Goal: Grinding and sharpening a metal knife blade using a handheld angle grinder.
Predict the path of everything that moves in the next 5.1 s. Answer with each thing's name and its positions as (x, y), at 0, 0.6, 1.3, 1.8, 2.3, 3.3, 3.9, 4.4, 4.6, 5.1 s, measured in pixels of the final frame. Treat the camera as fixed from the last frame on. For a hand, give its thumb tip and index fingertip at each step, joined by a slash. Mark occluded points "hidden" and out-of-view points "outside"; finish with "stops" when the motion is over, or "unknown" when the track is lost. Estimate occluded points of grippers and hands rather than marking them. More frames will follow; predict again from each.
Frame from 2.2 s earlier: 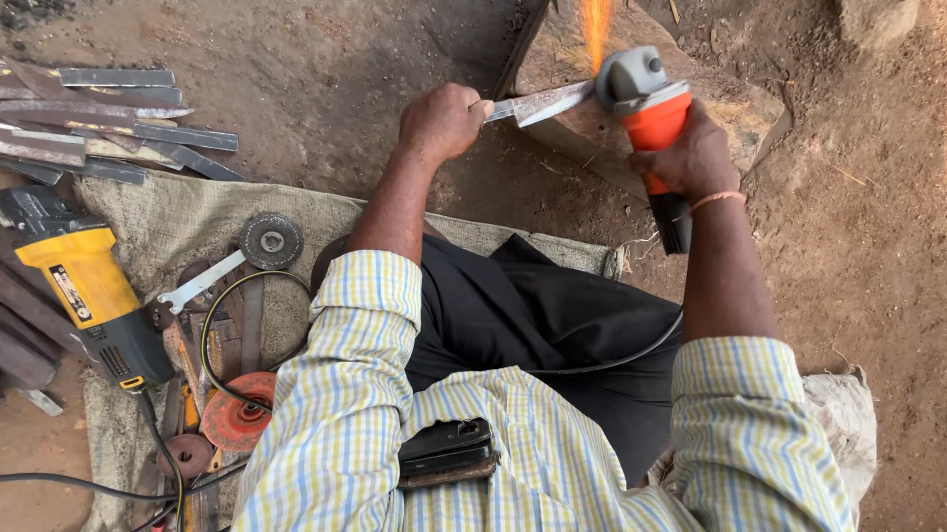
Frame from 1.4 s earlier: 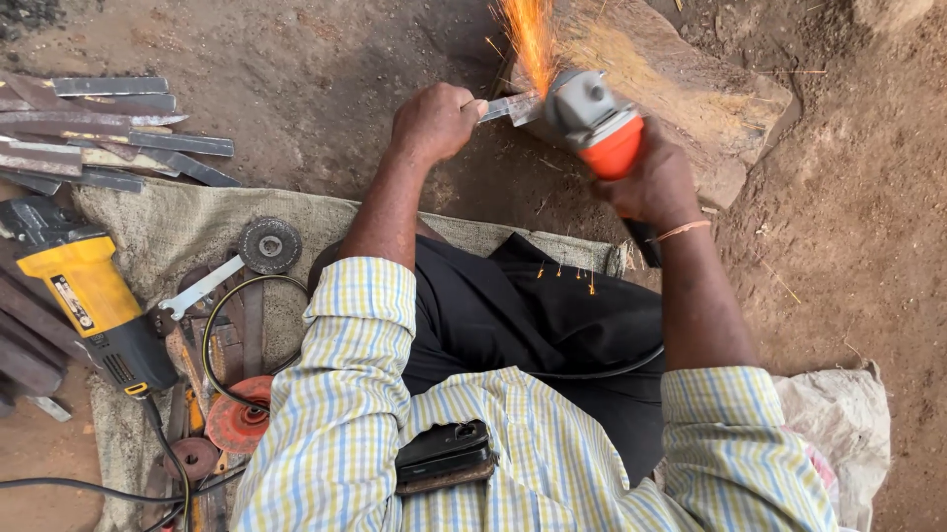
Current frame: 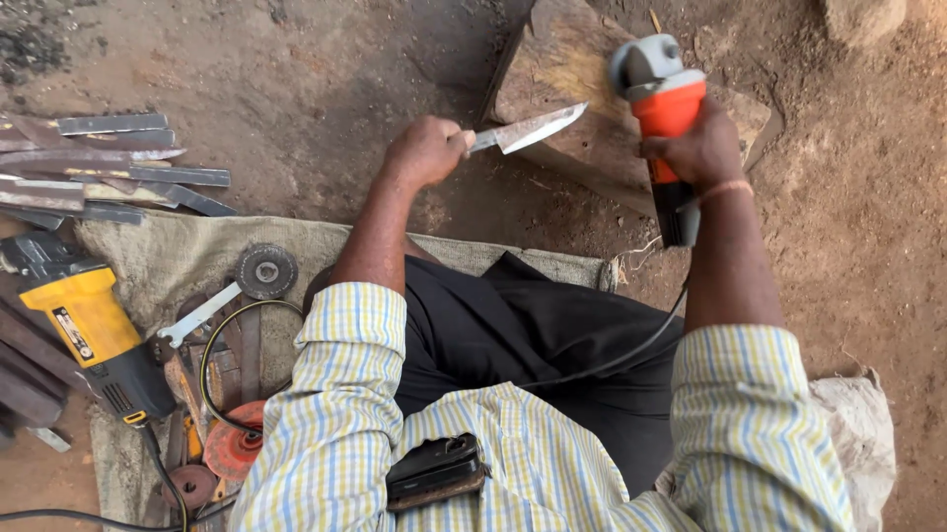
metal knife blade: (525, 132) (524, 130) (540, 161) (541, 167) (540, 168) (535, 172) (540, 167) (552, 136) (559, 130) (570, 161)
orange angle grinder: (669, 121) (728, 187) (659, 162) (639, 156) (632, 159) (626, 157) (731, 283) (729, 325) (727, 332) (740, 348)
left hand: (470, 135)/(459, 159) (491, 166)/(480, 182) (534, 217)/(539, 229) (532, 227)/(534, 231) (531, 228)/(535, 235) (535, 220)/(534, 227) (526, 211)/(530, 212) (538, 178)/(536, 188) (536, 179)/(539, 173) (517, 214)/(498, 206)
right hand: (644, 151)/(675, 108) (685, 216)/(741, 157) (636, 197)/(679, 153) (621, 191)/(661, 148) (610, 193)/(657, 149) (603, 187)/(651, 148) (727, 279)/(727, 250) (749, 328)/(728, 295) (751, 330)/(724, 303) (766, 347)/(738, 316)

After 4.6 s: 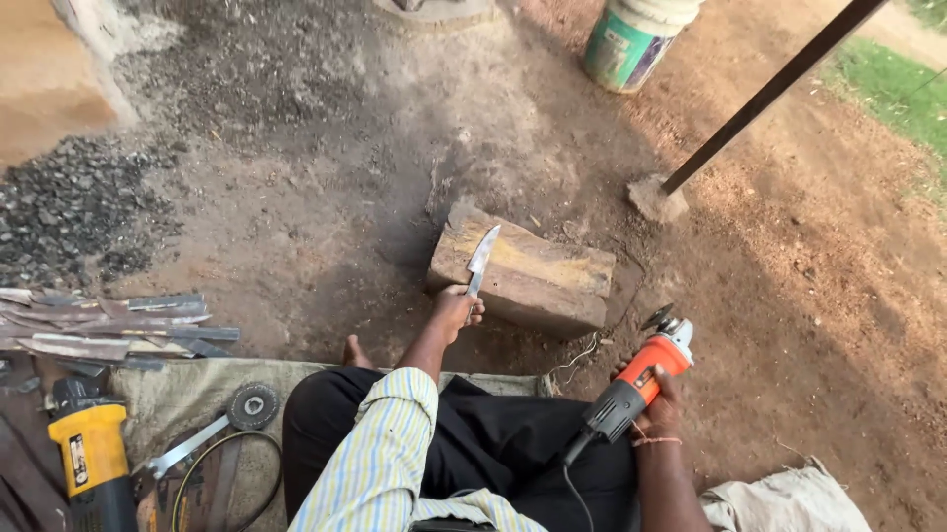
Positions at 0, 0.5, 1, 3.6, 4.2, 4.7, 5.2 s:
metal knife blade: (481, 259) (505, 283) stops
orange angle grinder: (645, 377) (658, 385) (658, 380) (653, 405) (657, 401) (655, 390) (658, 384)
left hand: (475, 299)/(478, 296) (462, 318)/(449, 319) (531, 512)/(530, 486) (566, 193)/(560, 162) unknown
right hand: (658, 367)/(636, 356) (671, 374)/(648, 362) (665, 373)/(645, 365) (675, 398)/(647, 385) (667, 395)/(647, 379) (665, 385)/(645, 371) (666, 380)/(642, 368)

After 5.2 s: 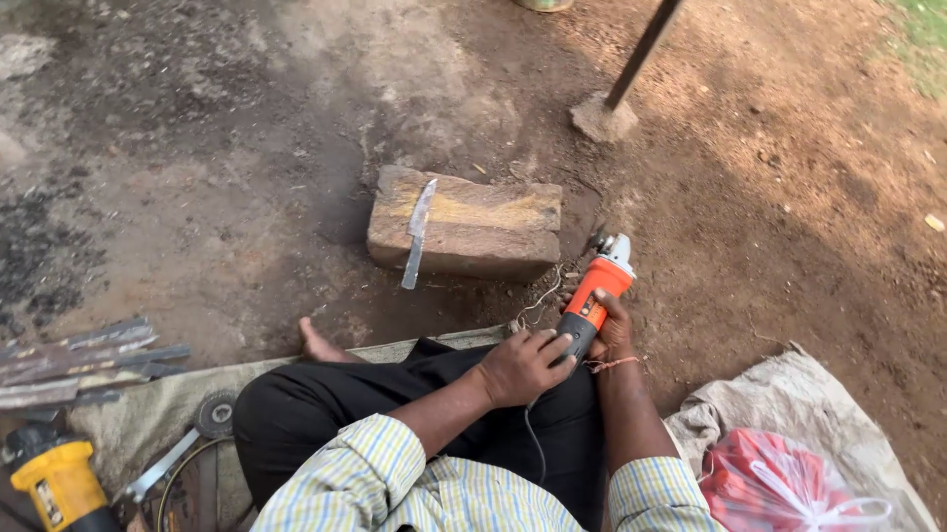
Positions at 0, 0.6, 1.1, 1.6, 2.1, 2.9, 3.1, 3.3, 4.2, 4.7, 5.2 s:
metal knife blade: (419, 231) (419, 231) (419, 231) (419, 231) (419, 231) (408, 259) (410, 272) (408, 274) (398, 265) stops
orange angle grinder: (593, 297) (599, 301) (602, 302) (602, 303) (595, 303) (574, 244) (540, 229) (508, 236) (496, 234) stops
left hand: (556, 373)/(571, 359) (559, 377)/(576, 363) (556, 379)/(577, 363) (558, 379)/(573, 337) (561, 392)/(560, 341) (432, 302)/(439, 302) (434, 319)/(442, 322) (432, 313)/(443, 320) (429, 307)/(439, 313) stops
right hand: (598, 291)/(578, 285) (605, 296)/(584, 289) (607, 295)/(587, 281) (612, 293)/(586, 281) (602, 300)/(587, 286) (560, 262)/(561, 229) (527, 255)/(528, 213) (499, 261)/(511, 222) (491, 258)/(505, 221) (483, 261)/(497, 219) (483, 259)/(498, 221)

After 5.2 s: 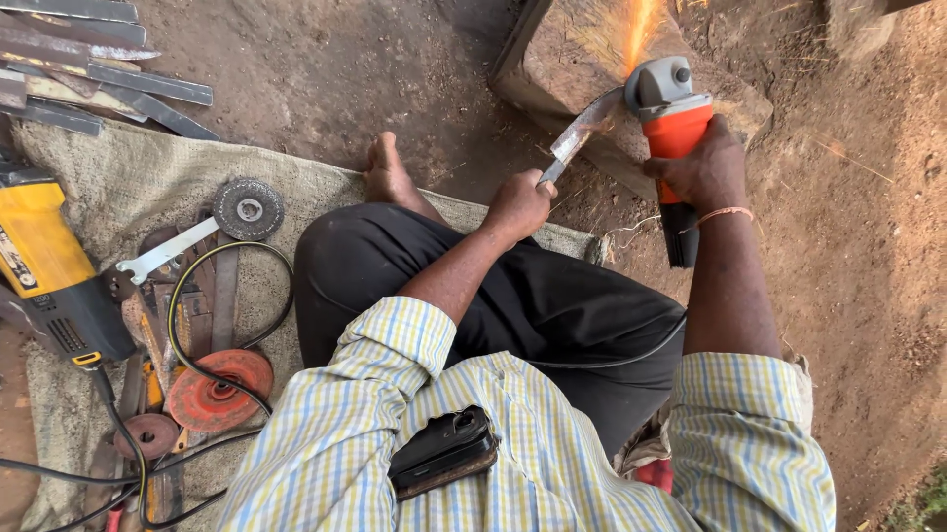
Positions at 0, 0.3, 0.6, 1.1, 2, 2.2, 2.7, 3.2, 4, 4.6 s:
orange angle grinder: (676, 142) (674, 141) (675, 140) (670, 142) (670, 141) (671, 137) (670, 138) (661, 138) (660, 136) (640, 151)
right hand: (644, 170)/(696, 132) (642, 170)/(697, 131) (641, 170)/(697, 132) (641, 172)/(698, 131) (640, 171)/(697, 131) (640, 170)/(699, 129) (640, 168)/(696, 129) (637, 171)/(690, 131) (633, 170)/(685, 130) (617, 184)/(667, 139)

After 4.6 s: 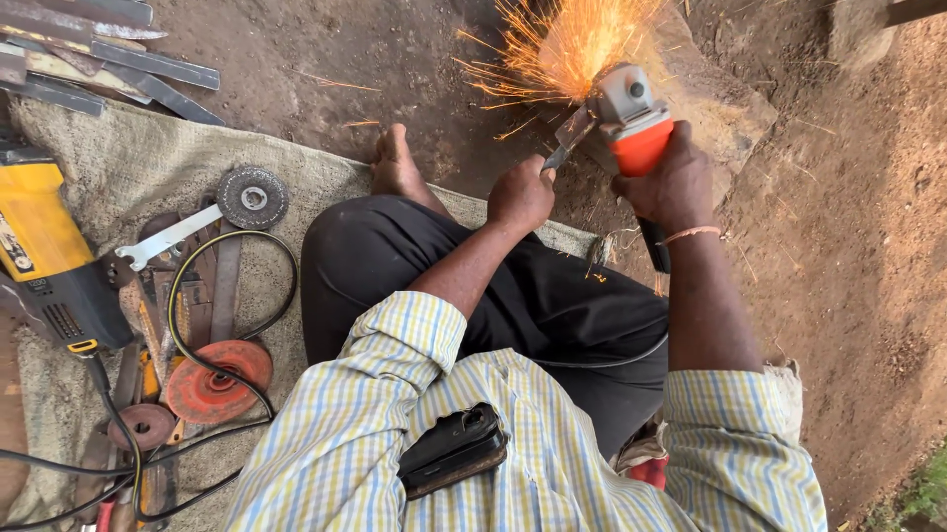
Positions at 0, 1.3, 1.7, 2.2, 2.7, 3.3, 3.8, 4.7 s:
metal knife blade: (573, 130) (557, 149) (569, 131) stops
orange angle grinder: (642, 151) (611, 170) (652, 146) (651, 153) (665, 136) (650, 148) (666, 138) (669, 140)
right hand: (618, 183)/(670, 140) (597, 202)/(640, 151) (626, 185)/(677, 140) (623, 187)/(673, 146) (631, 169)/(683, 132) (624, 182)/(674, 137) (636, 169)/(686, 125) (639, 169)/(686, 129)

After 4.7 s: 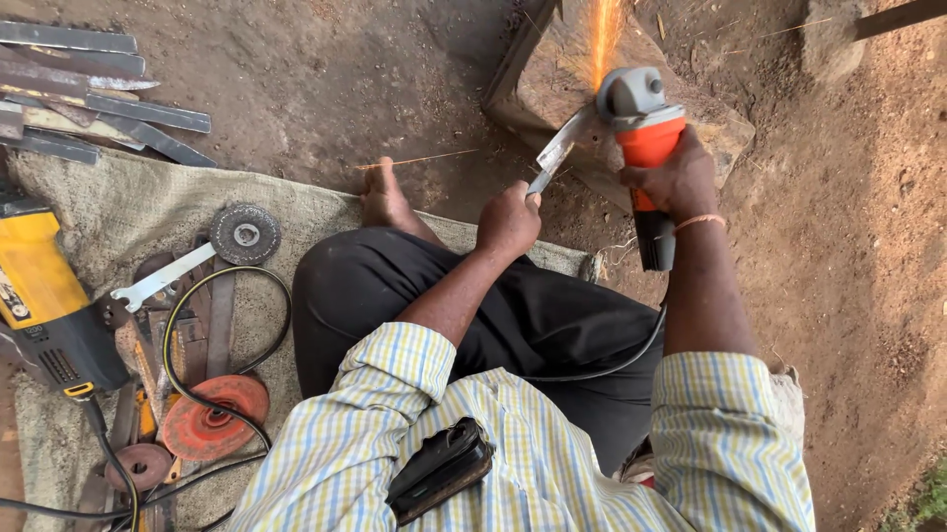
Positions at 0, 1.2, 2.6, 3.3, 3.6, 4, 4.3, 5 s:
orange angle grinder: (650, 149) (658, 148) (655, 151) (642, 153) (642, 150) (647, 147) (616, 168) (602, 182)
right hand: (622, 179)/(666, 137) (631, 173)/(666, 133) (635, 173)/(662, 133) (615, 183)/(659, 139) (615, 181)/(662, 143) (617, 179)/(667, 138) (598, 201)/(637, 154) (588, 216)/(623, 167)

